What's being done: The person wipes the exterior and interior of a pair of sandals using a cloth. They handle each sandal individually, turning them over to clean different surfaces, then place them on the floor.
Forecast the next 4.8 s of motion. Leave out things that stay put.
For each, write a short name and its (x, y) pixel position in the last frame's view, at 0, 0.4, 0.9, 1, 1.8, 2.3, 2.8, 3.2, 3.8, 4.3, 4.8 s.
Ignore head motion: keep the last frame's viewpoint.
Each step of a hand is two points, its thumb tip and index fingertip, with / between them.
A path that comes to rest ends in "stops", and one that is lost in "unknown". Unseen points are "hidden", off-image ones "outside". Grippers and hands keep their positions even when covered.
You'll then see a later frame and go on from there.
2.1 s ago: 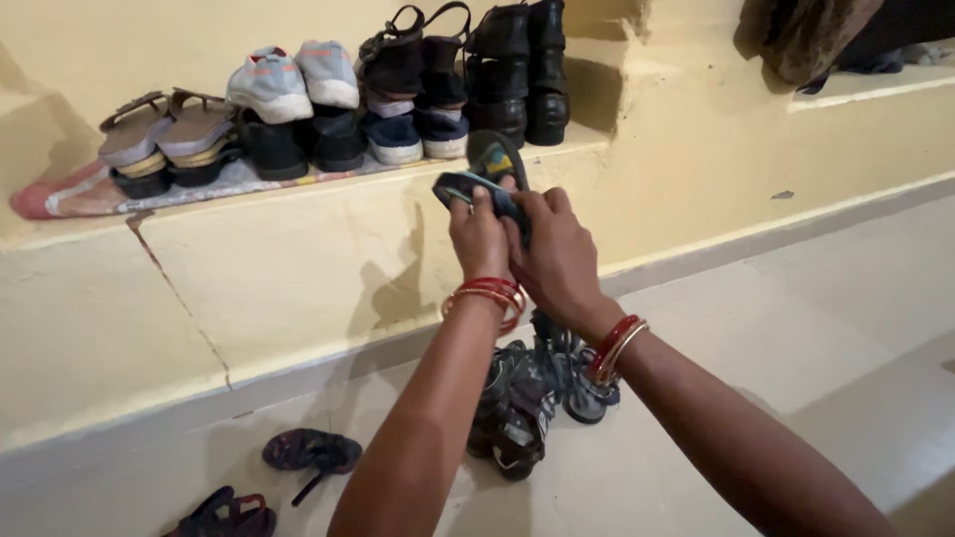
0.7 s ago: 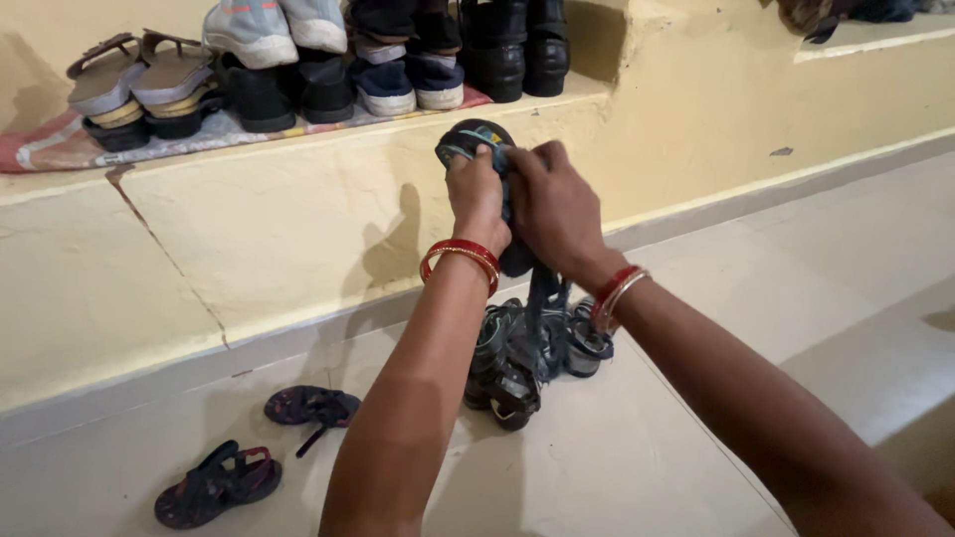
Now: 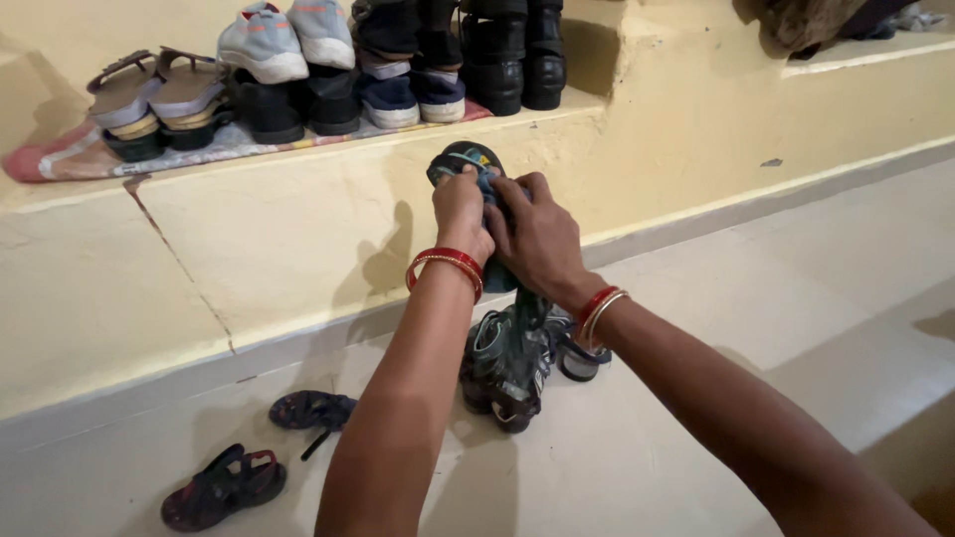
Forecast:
black sandal with teal trim: (483, 194) (475, 156) (452, 152) (446, 147) (478, 173) (469, 187) (466, 212) (472, 235) (513, 277) (478, 252) (480, 245)
tattered blue cloth: (515, 286) (523, 216) (499, 257) (491, 230) (515, 262) (503, 269) (477, 296) (523, 259) (542, 239) (609, 194) (549, 236)
left hand: (469, 163)/(478, 161) (465, 142)/(473, 141) (424, 122)/(444, 113) (432, 117)/(456, 115) (480, 171)/(482, 177) (471, 186)/(476, 194) (447, 187)/(457, 185) (462, 198)/(465, 173) (518, 251)/(544, 215) (466, 207)/(462, 173) (465, 197)/(463, 176)
right hand: (490, 211)/(497, 179) (501, 140)/(504, 123) (477, 196)/(455, 165) (487, 158)/(464, 131) (504, 193)/(500, 168) (496, 209)/(491, 186) (473, 263)/(463, 234) (529, 223)/(520, 190) (520, 156)/(528, 142) (621, 121)/(600, 129) (525, 171)/(519, 174)

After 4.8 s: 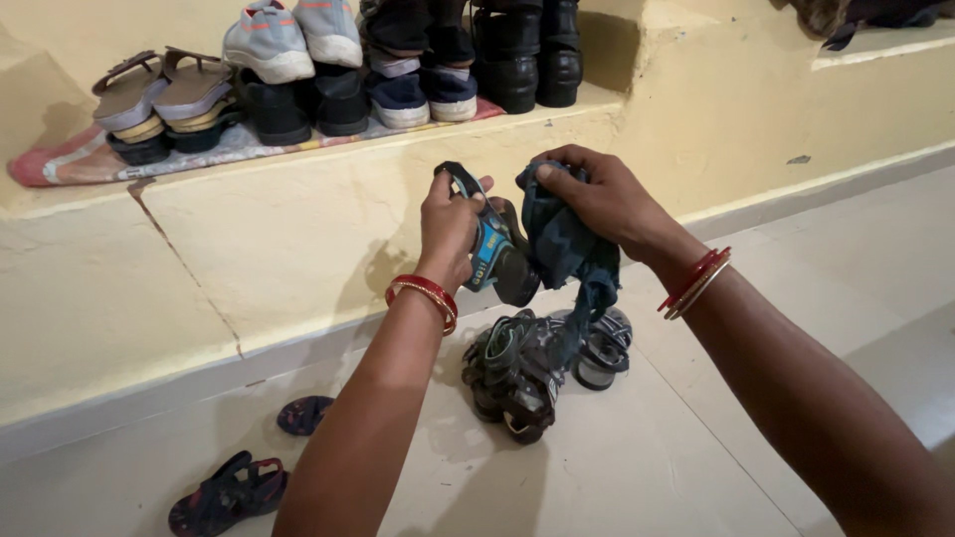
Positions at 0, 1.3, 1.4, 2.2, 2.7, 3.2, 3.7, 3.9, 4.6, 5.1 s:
black sandal with teal trim: (494, 246) (514, 237) (509, 234) (496, 170) (503, 219) (513, 243) (511, 219) (516, 241) (515, 242) (500, 185)
tattered blue cloth: (567, 239) (592, 214) (585, 206) (498, 209) (535, 236) (560, 243) (588, 189) (539, 177) (512, 162) (517, 231)
left hand: (479, 196)/(477, 174) (495, 204)/(514, 215) (489, 184)/(516, 197) (412, 124)/(489, 123) (444, 128)/(511, 135) (414, 149)/(486, 163) (469, 140)/(490, 120) (470, 129)/(515, 110) (436, 110)/(497, 95) (396, 110)/(449, 99)
right hand: (542, 171)/(536, 173) (573, 173)/(573, 153) (562, 164)/(565, 136) (497, 245)/(480, 199) (505, 170)/(496, 133) (536, 203)/(524, 167) (583, 133)/(574, 98) (533, 133)/(519, 86) (512, 165)/(498, 123) (523, 254)/(503, 222)

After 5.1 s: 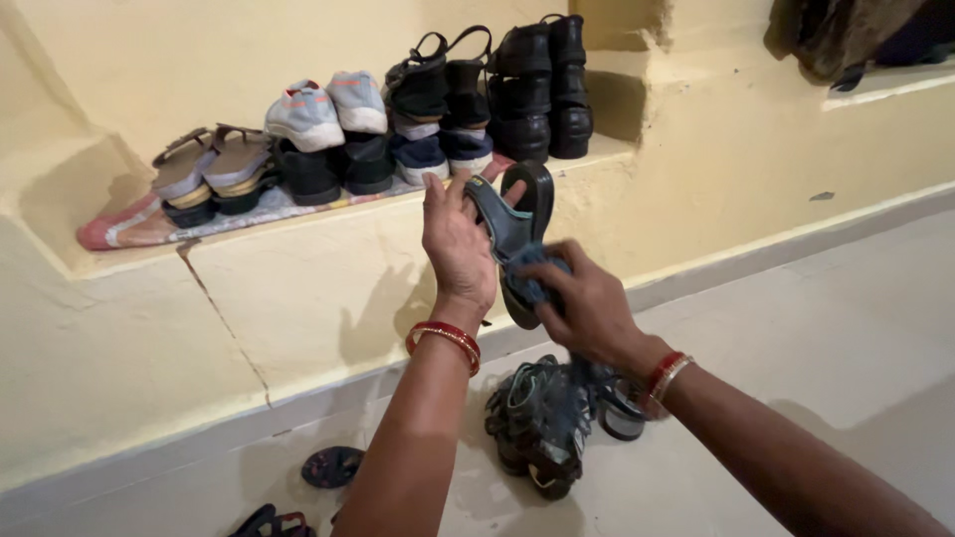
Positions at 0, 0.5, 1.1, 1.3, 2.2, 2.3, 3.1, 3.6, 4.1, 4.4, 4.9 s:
black sandal with teal trim: (519, 239) (532, 319) (550, 308) (544, 300) (522, 255) (524, 254) (541, 283) (520, 275) (526, 283) (521, 292) (509, 294)
tattered blue cloth: (537, 280) (521, 223) (526, 217) (532, 212) (534, 248) (532, 278) (545, 250) (576, 281) (559, 276) (570, 249) (537, 313)
left hand: (423, 179)/(470, 163) (480, 182)/(511, 173) (480, 182)/(531, 183) (461, 169)/(514, 156) (436, 170)/(487, 169) (430, 176)/(479, 176) (456, 179)/(497, 183) (444, 183)/(468, 189) (453, 184)/(480, 194) (520, 211)/(482, 203) (484, 215)/(478, 226)
right hand: (545, 303)/(524, 273) (518, 238)/(519, 193) (536, 220)/(525, 179) (542, 221)/(528, 178) (537, 279)/(518, 232) (538, 302)/(519, 256) (542, 284)/(526, 244) (574, 300)/(557, 274) (560, 306)/(541, 273) (564, 246)/(554, 209) (543, 332)/(525, 294)

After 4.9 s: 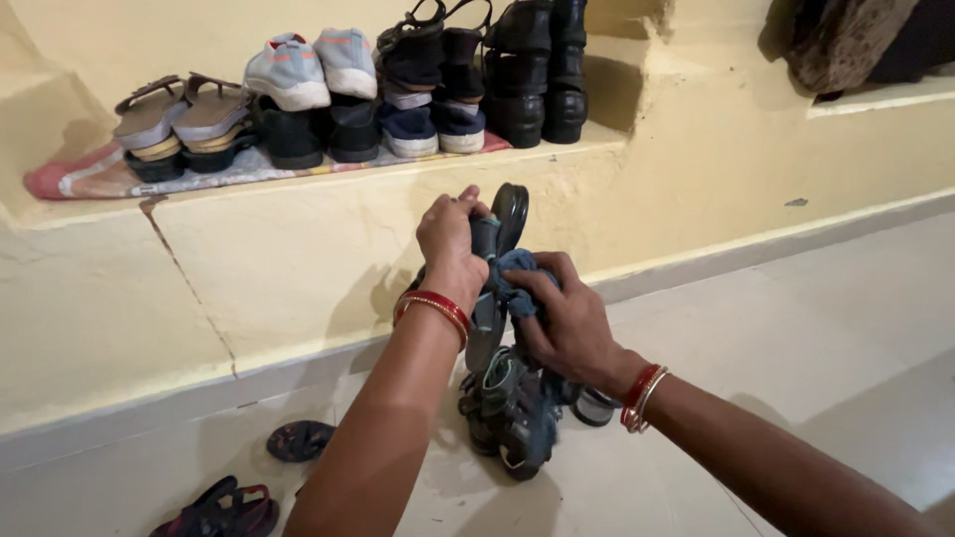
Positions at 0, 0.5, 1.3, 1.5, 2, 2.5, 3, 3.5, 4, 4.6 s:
black sandal with teal trim: (494, 272) (506, 283) (484, 255) (518, 192) (462, 183) (456, 191) (457, 173) (482, 183) (478, 167) (503, 172)
tattered blue cloth: (524, 291) (574, 255) (603, 312) (599, 291) (561, 297) (532, 272) (535, 289) (550, 300) (615, 300) (589, 263)
left hand: (474, 189)/(467, 199) (514, 207)/(505, 186) (559, 221)/(555, 179) (569, 207)/(551, 167) (448, 178)/(491, 164) (419, 173)/(475, 176) (422, 151)/(474, 163) (440, 169)/(479, 161) (432, 164)/(491, 174) (458, 167)/(523, 178)
right hand: (528, 310)/(514, 271) (570, 203)/(569, 189) (568, 229)/(559, 254) (599, 200)/(579, 216) (546, 206)/(529, 235) (525, 264)/(517, 221) (517, 271)/(505, 234) (519, 235)/(514, 215) (593, 254)/(569, 234) (563, 199)/(550, 155)

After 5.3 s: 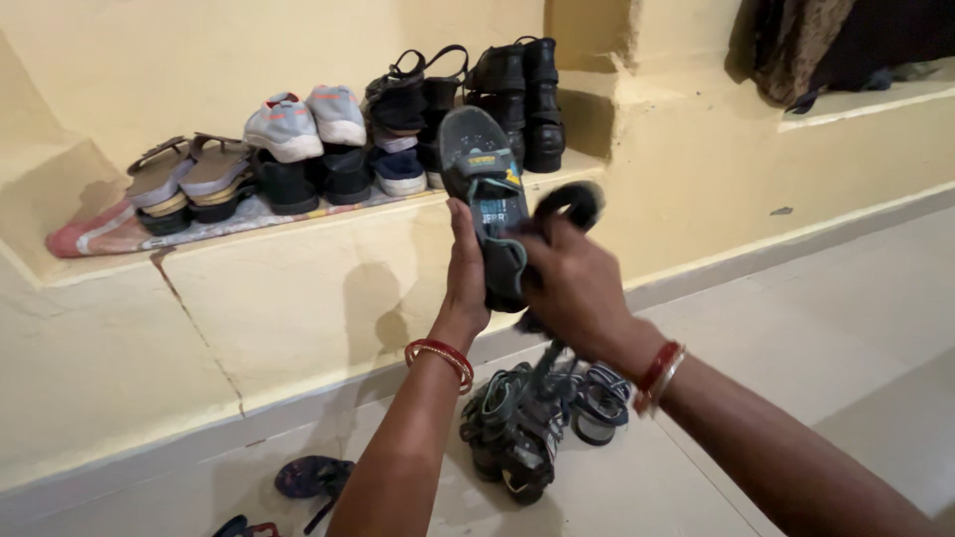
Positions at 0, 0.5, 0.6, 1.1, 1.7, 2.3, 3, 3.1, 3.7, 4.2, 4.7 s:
black sandal with teal trim: (489, 209) (499, 220) (500, 221) (498, 234) (507, 233) (532, 239) (530, 235) (532, 242) (551, 265) (536, 253) (535, 262)
tattered blue cloth: (545, 321) (545, 305) (544, 304) (592, 373) (586, 356) (539, 233) (572, 257) (584, 242) (578, 243) (619, 241) (618, 295)
left hand: (449, 206)/(503, 207) (469, 214)/(520, 222) (469, 220)/(517, 223) (459, 222)/(508, 226) (477, 220)/(517, 240) (531, 231)/(526, 229) (524, 229)/(523, 236) (527, 235)/(514, 238) (554, 255)/(532, 233) (509, 233)/(536, 249) (511, 231)/(543, 252)
right hand: (528, 272)/(516, 243) (515, 239)/(512, 209) (511, 235)/(510, 203) (537, 302)/(530, 279) (546, 299)/(537, 276) (531, 215)/(530, 184) (585, 168)/(579, 173) (587, 163)/(587, 158) (560, 182)/(568, 168) (611, 157)/(608, 172) (566, 211)/(557, 185)

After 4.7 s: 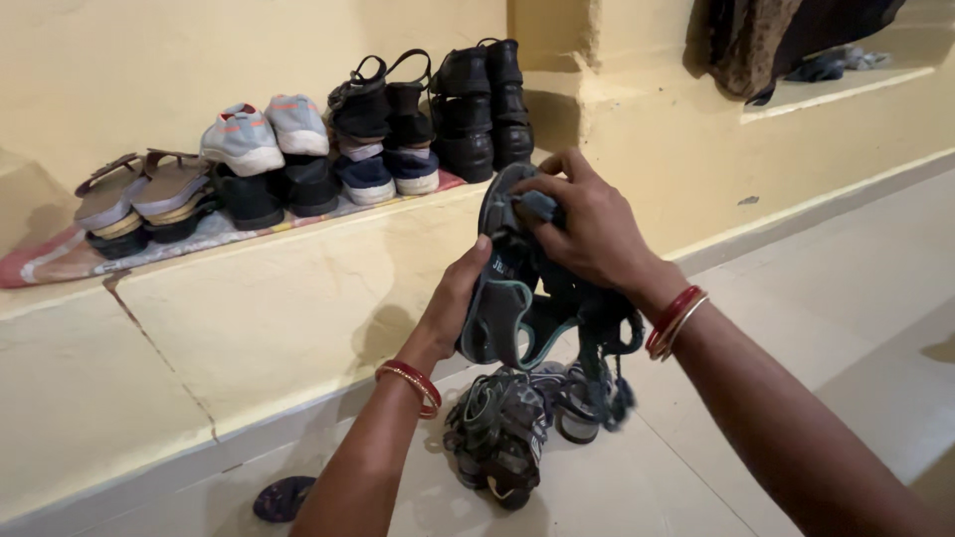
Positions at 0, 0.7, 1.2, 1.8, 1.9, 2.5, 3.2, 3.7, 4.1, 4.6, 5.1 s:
black sandal with teal trim: (507, 268) (533, 297) (460, 301) (452, 277) (460, 285) (459, 302) (452, 288) (456, 282) (480, 289) (486, 253) (470, 250)
tattered blue cloth: (589, 298) (577, 327) (514, 353) (562, 270) (535, 278) (570, 339) (549, 321) (533, 327) (501, 268) (516, 294) (524, 255)
left hand: (481, 239)/(515, 258) (513, 252)/(503, 243) (498, 240)/(515, 247) (431, 241)/(448, 250) (447, 243)/(467, 253) (491, 268)/(489, 287) (481, 247)/(483, 276) (470, 233)/(486, 258) (442, 212)/(507, 220) (372, 217)/(472, 208) (359, 211)/(456, 201)
right hand: (534, 217)/(524, 191) (558, 261)/(590, 258) (506, 277)/(521, 269) (541, 210)/(541, 196) (502, 266)/(488, 227) (532, 289)/(512, 266) (522, 265)/(501, 240) (512, 266)/(507, 248) (490, 258)/(486, 222) (506, 298)/(498, 256) (523, 220)/(531, 192)

